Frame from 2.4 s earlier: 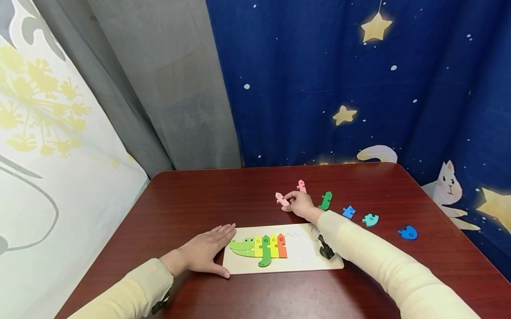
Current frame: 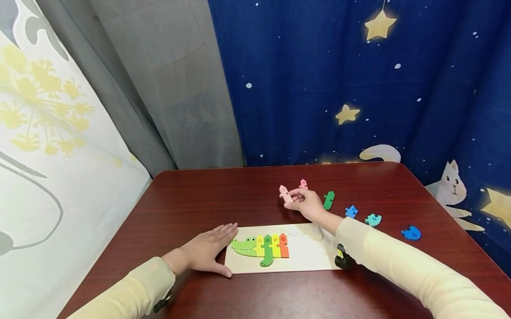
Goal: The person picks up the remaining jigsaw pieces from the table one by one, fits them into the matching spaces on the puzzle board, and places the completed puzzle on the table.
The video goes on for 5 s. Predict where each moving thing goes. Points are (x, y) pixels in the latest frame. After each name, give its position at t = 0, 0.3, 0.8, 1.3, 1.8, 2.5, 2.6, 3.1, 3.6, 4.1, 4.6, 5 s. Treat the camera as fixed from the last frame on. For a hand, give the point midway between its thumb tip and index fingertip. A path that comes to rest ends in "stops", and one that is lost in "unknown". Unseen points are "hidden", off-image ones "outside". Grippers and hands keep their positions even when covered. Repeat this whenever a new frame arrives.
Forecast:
light pink puzzle piece: (286, 194) (286, 198) (288, 206) (291, 214) (292, 222) (292, 236) (292, 237) (292, 240) stops
right hand: (282, 201) (283, 205) (285, 213) (287, 222) (289, 231) (289, 245) (288, 246) (287, 250) (287, 252) (287, 254) stops

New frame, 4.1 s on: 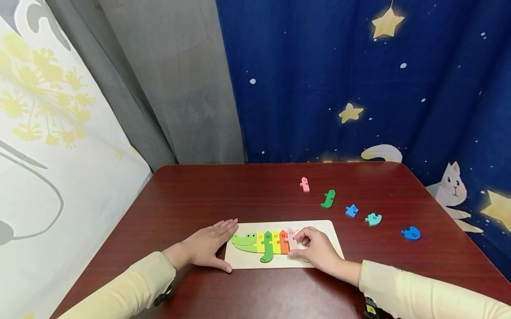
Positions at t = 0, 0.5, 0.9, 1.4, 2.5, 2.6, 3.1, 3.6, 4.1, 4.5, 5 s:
right hand: (287, 251) (288, 252) (288, 253) (287, 252) (289, 251) (289, 251) (290, 238) (291, 221) (291, 207) (292, 195) (295, 186)

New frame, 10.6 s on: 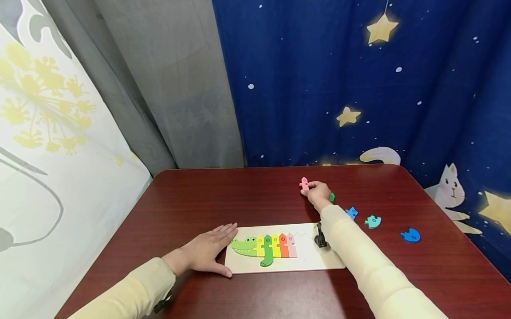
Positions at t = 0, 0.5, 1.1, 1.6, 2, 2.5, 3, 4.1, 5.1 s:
darker pink puzzle piece: (304, 184) (301, 181) (295, 181) (294, 186) (295, 194) (296, 204) (298, 216) (299, 239) (298, 243)
right hand: (300, 188) (296, 186) (291, 186) (291, 192) (291, 200) (293, 212) (295, 223) (296, 248) (295, 252)

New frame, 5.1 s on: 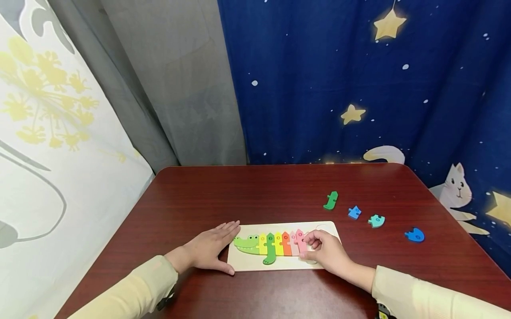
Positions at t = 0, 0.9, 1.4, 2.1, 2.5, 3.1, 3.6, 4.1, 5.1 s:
right hand: (298, 251) (298, 252) (299, 253) (300, 254) (301, 254) (300, 253) (302, 251) (308, 229) (323, 198)

